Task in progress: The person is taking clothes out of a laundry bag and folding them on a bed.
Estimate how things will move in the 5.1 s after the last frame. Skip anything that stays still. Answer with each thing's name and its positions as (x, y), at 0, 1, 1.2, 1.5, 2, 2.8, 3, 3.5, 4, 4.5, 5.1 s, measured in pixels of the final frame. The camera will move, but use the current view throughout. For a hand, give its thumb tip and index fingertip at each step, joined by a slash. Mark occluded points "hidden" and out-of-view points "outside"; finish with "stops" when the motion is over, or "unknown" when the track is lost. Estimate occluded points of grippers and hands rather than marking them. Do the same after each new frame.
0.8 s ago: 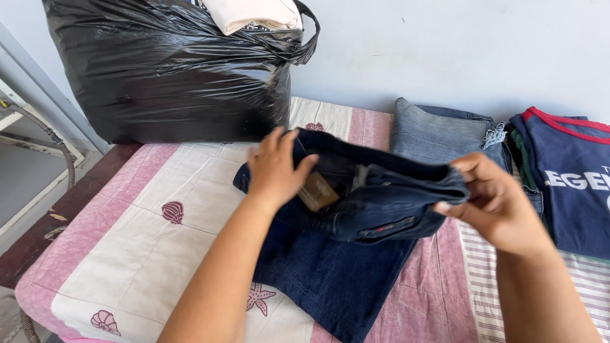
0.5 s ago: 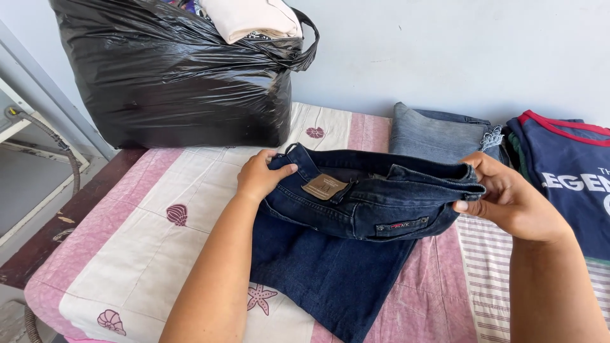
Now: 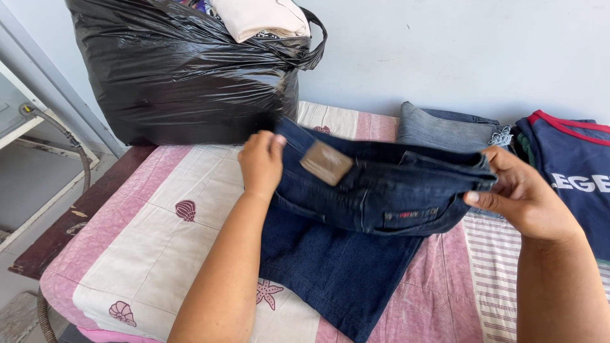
dark blue denim shorts: (353, 227) (419, 177) (417, 219) (420, 225) (398, 217) (361, 232) (361, 231) (359, 233) (360, 233) (357, 237) (352, 234)
left hand: (278, 139)/(274, 143) (356, 38)/(344, 18) (351, 183)/(331, 168) (315, 238)/(287, 213) (268, 180)/(270, 156) (352, 242)/(345, 205) (362, 256)/(351, 207) (340, 210)/(331, 186) (303, 193)/(292, 167) (224, 243)/(202, 254) (222, 234)/(206, 178)
right hand: (469, 195)/(469, 173) outside (566, 212)/(576, 200) (536, 221)/(541, 221) (553, 217)/(574, 221) (477, 221)/(492, 231) (492, 227)/(505, 230) (364, 262)/(365, 222) (385, 324)/(372, 276) (327, 233)/(323, 214) (333, 232)/(335, 201)

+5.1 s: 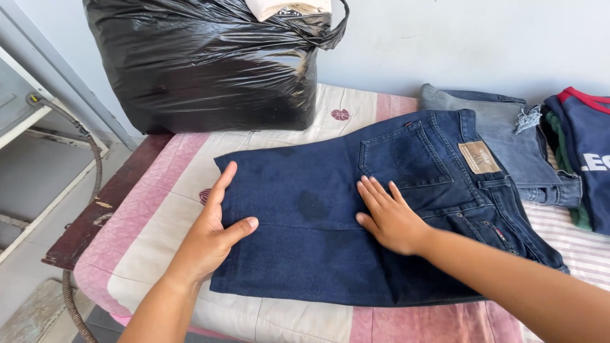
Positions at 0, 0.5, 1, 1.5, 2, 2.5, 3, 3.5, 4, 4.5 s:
dark blue denim shorts: (381, 217) (374, 230) (418, 240) (421, 226) (421, 229) (421, 233) (425, 233) (458, 205) (527, 106) (494, 133)
left hand: (256, 220)/(234, 165) (263, 184)/(244, 114) (471, 202)/(448, 156) (379, 199)/(368, 175) (424, 277)/(414, 204) (376, 271)/(352, 219) (360, 227)/(357, 212) (402, 169)/(378, 135) (477, 76)/(446, 60) (450, 123)/(428, 104)
right hand: (358, 215)/(358, 185) (378, 302)/(350, 282) (498, 170)/(449, 190) (465, 211)/(477, 188) (426, 226)/(427, 188) (464, 246)/(489, 219) (484, 231)/(474, 234) (523, 202)/(520, 166) (594, 113)/(608, 96) (553, 149)/(572, 133)

